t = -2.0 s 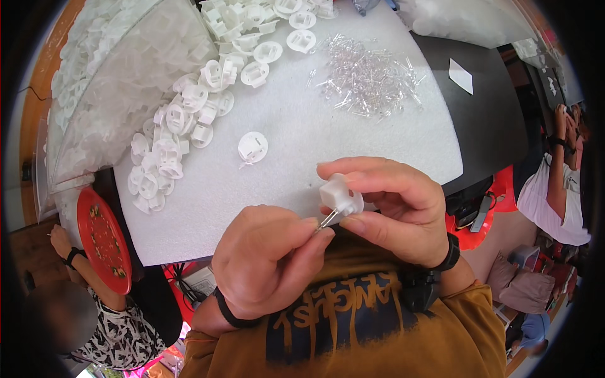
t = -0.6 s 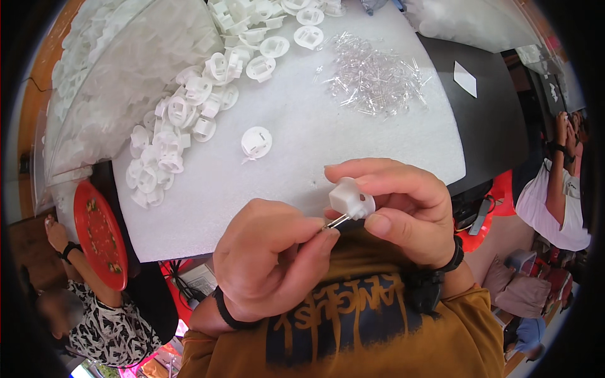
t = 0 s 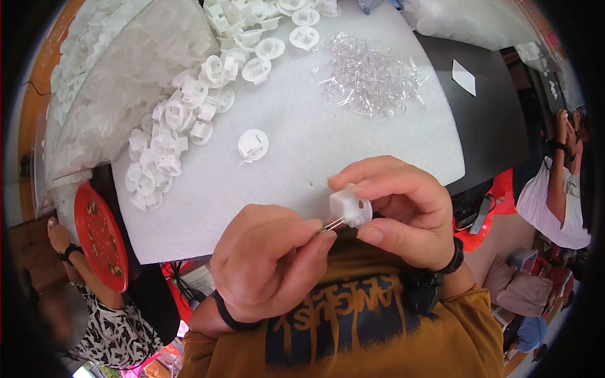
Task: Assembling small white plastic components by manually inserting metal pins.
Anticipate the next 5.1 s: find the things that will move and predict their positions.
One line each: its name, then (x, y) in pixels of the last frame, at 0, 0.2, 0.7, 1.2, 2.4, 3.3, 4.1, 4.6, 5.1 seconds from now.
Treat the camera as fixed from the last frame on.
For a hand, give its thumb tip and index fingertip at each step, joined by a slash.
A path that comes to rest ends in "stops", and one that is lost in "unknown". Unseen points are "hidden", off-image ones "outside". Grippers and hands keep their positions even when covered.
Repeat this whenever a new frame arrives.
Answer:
round white plastic holder: (350, 207) (355, 201) (349, 197) (357, 200) (355, 194) (353, 197) (355, 191) (352, 197) (342, 204)
clear LED with two metal pins: (332, 225) (335, 223) (330, 220) (345, 217) (337, 217) (335, 214) (334, 214) (334, 214) (327, 214)
left hand: (321, 230)/(315, 220) (323, 230)/(317, 219) (317, 226)/(316, 217) (331, 227)/(327, 220) (328, 224)/(328, 211) (319, 218)/(320, 204) unknown
right hand: (363, 237)/(353, 190) (367, 231)/(363, 189) (362, 225)/(347, 193) (388, 207)/(351, 170) (372, 221)/(361, 183) (372, 225)/(354, 179) (375, 213)/(365, 173) (369, 223)/(358, 171) (356, 240)/(341, 186)

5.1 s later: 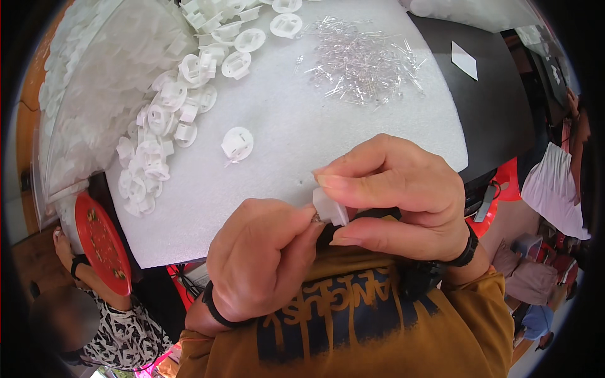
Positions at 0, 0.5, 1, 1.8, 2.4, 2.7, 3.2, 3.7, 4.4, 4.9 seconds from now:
round white plastic holder: (330, 207) (330, 204) (485, 125) (477, 120) (403, 222) (385, 227) (512, 20) hidden hidden hidden
clear LED with two metal pins: (316, 216) (313, 215) (473, 123) (438, 167) (376, 229) (364, 237) hidden hidden hidden hidden
round white plastic holder: (237, 144) (237, 144) (237, 144) (237, 144) (237, 144) (237, 144) (237, 144) (237, 144) (326, 151) (441, 186)
small white plastic scrap: (229, 163) (229, 163) (229, 163) (229, 163) (229, 163) (229, 163) (229, 163) (229, 163) (361, 164) (439, 169)
left hand: (310, 222)/(309, 210) (302, 225)/(298, 208) (294, 212)/(297, 203) (289, 214)/(299, 207) (331, 232)/(346, 216) (330, 235)/(341, 225) (294, 228)/(297, 205) (306, 242)/(307, 221) (295, 242)/(298, 221) (337, 247)/(351, 219)
right hand: (348, 243)/(326, 190) (346, 235)/(329, 186) (480, 140)/(489, 110) (474, 127)/(478, 105) (389, 252)/(425, 163) (380, 259)/(390, 204) (534, 48)/(516, 12) (302, 160)/(283, 107) (340, 170)/(335, 144) (440, 183)/(416, 161)

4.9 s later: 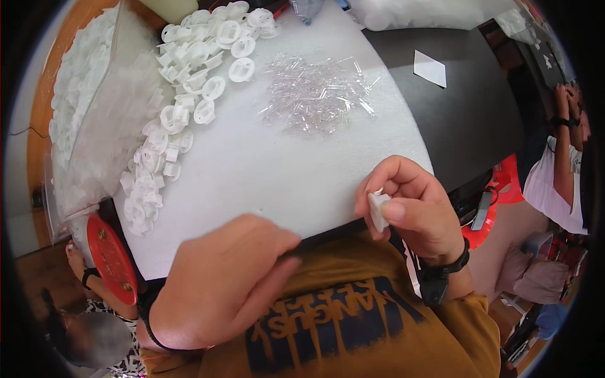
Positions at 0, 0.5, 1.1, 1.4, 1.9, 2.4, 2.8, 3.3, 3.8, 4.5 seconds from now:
round white plastic holder: (378, 210) (381, 202) (365, 202) (359, 202) (347, 213) (291, 224) (261, 236) (237, 240) (246, 250) (241, 260)
clear LED with two metal pins: hidden hidden (295, 183) (297, 183) (279, 207) (279, 190) (246, 184) (212, 200) (223, 206) (236, 218)
small white plastic scrap: (379, 192) (381, 194) (383, 196) (380, 195) (374, 202) (330, 210) (308, 224) (380, 159) (431, 105) (431, 105)
left hand: (283, 265)/(291, 242) (311, 142)/(309, 134) (282, 190)/(278, 187) (281, 189)/(288, 170) (273, 215)/(276, 191) (256, 194)/(252, 168) (225, 192)/(227, 177) (199, 202)/(199, 189) (210, 207)/(211, 196) (228, 225)/(216, 209)
right hand: (384, 205)/(364, 184) (374, 219)/(360, 194) (373, 216)/(348, 182) (367, 224)/(347, 179) (351, 242)/(336, 188) (296, 258)/(287, 189) (285, 268)/(268, 191) (398, 169)/(378, 113) (439, 143)/(442, 83) (259, 253)/(240, 229)

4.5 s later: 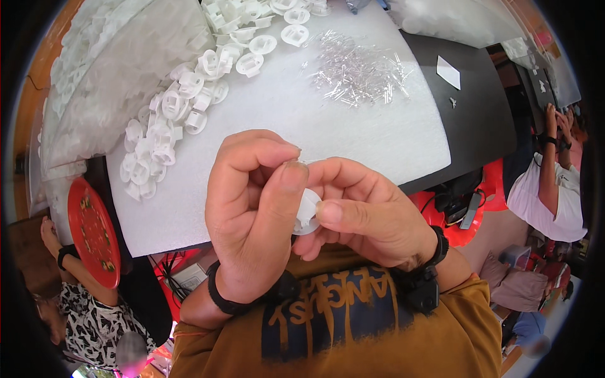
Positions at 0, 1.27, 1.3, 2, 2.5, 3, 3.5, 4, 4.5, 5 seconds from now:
round white plastic holder: (304, 212) (357, 184) (358, 184) (357, 187) (354, 186) (358, 175) (356, 183) (359, 179) stops
clear LED with two metal pins: (304, 163) (334, 204) (337, 204) (353, 198) (350, 195) (348, 193) (348, 197) stops
left hand: (290, 172)/(283, 150) (315, 219)/(316, 192) (317, 217)/(319, 191) (332, 213)/(346, 196) (324, 211)/(345, 189) (321, 210)/(339, 189) (321, 211)/(339, 191) stops
right hand: (330, 202)/(295, 182) (391, 161)/(332, 156) (390, 161)/(332, 157) (380, 166)/(332, 164) (380, 166)/(332, 168) (373, 183)/(350, 151) (367, 181)/(346, 160) (377, 193)/(353, 153) (380, 188)/(348, 155) (384, 187)/(350, 151)

